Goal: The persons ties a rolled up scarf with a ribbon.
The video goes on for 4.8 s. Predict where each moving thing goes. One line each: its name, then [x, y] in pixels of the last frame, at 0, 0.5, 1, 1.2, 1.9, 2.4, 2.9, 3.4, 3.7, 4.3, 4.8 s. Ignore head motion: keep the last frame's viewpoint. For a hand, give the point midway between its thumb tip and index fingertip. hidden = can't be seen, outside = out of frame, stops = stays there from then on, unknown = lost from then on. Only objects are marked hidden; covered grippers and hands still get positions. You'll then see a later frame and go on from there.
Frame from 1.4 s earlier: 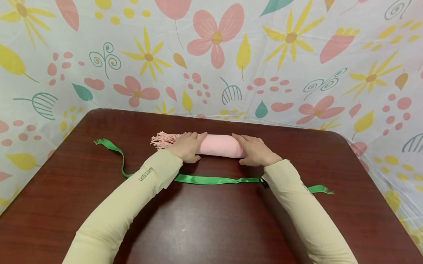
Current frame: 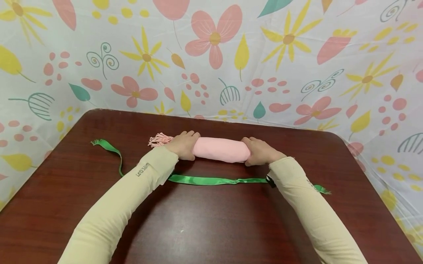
rolled pink scarf: [218, 149] [219, 150] [218, 150] [218, 150] [220, 154] [223, 158] [223, 161] [221, 165] [219, 168] [215, 171] [211, 174]
left hand: [203, 148] [201, 147] [199, 144] [199, 143] [203, 139] [206, 137] [209, 134] [209, 135] [211, 135] [215, 134] [216, 136]
right hand: [251, 154] [252, 157] [252, 158] [252, 159] [251, 172] [249, 178] [247, 182] [238, 189] [230, 196] [222, 196] [216, 198]

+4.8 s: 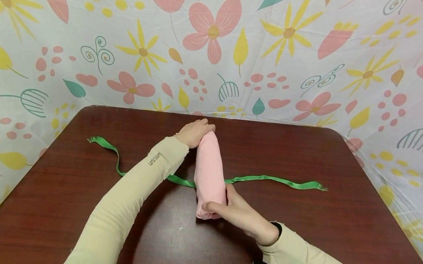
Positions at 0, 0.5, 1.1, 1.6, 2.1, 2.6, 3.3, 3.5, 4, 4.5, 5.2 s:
green satin ribbon: [192, 184] [192, 184] [192, 184] [192, 184] [192, 184] [192, 184] [192, 184] [192, 184] [192, 184] [192, 184] [183, 185]
right hand: [215, 195] [215, 196] [214, 201] [214, 203] [214, 206] [214, 205] [228, 183] [233, 180] [247, 181] [258, 178] [267, 175]

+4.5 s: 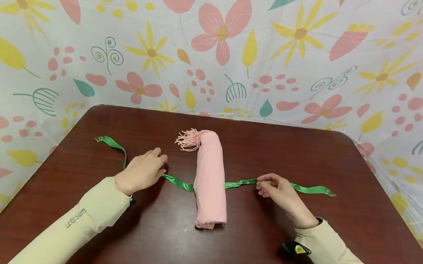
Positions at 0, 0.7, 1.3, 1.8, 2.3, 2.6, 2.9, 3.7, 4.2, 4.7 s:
green satin ribbon: [191, 188] [190, 187] [190, 187] [190, 187] [191, 181] [191, 179] stops
left hand: [170, 170] [162, 175] [163, 175] [162, 170] [163, 166] [163, 164] [165, 162] [172, 157] [184, 154] [191, 154]
right hand: [265, 181] [274, 179] [272, 182] [273, 178] [274, 175] [275, 173] [276, 171] [278, 166] [273, 162] [268, 161]

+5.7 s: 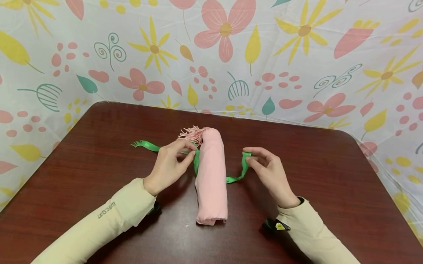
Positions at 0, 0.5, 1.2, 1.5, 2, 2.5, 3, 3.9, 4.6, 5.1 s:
green satin ribbon: [230, 180] [230, 180] [229, 176] [228, 175] [221, 167] [221, 165] [216, 160] stops
left hand: [203, 152] [207, 155] [212, 158] [215, 159] [217, 159] [217, 158] [214, 152] [218, 149] [219, 152] [215, 151]
right hand: [252, 154] [241, 154] [227, 154] [223, 154] [219, 152] [220, 149] [220, 151] [222, 151] [222, 151] [226, 152]

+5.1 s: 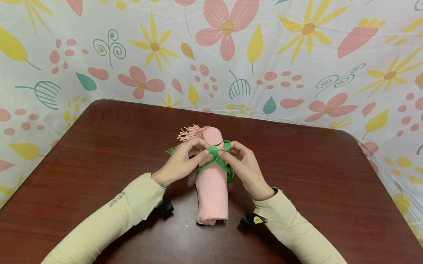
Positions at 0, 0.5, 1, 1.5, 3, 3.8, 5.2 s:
green satin ribbon: [216, 158] [216, 158] [215, 159] [214, 161] [213, 163] [213, 164] [212, 167]
left hand: [216, 151] [214, 149] [209, 148] [202, 147] [183, 158] [177, 165] [165, 168]
right hand: [227, 152] [232, 150] [239, 149] [246, 150] [270, 154] [278, 161] [293, 168]

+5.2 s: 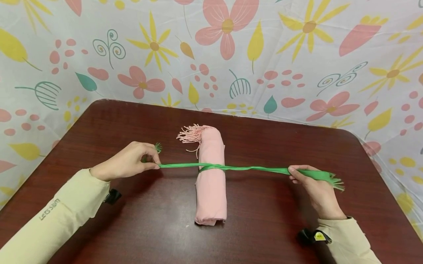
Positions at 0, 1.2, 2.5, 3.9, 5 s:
left hand: [165, 168] [161, 167] [169, 166] [176, 165] [190, 162]
right hand: [294, 168] [298, 170] [282, 169] [302, 171] [270, 172]

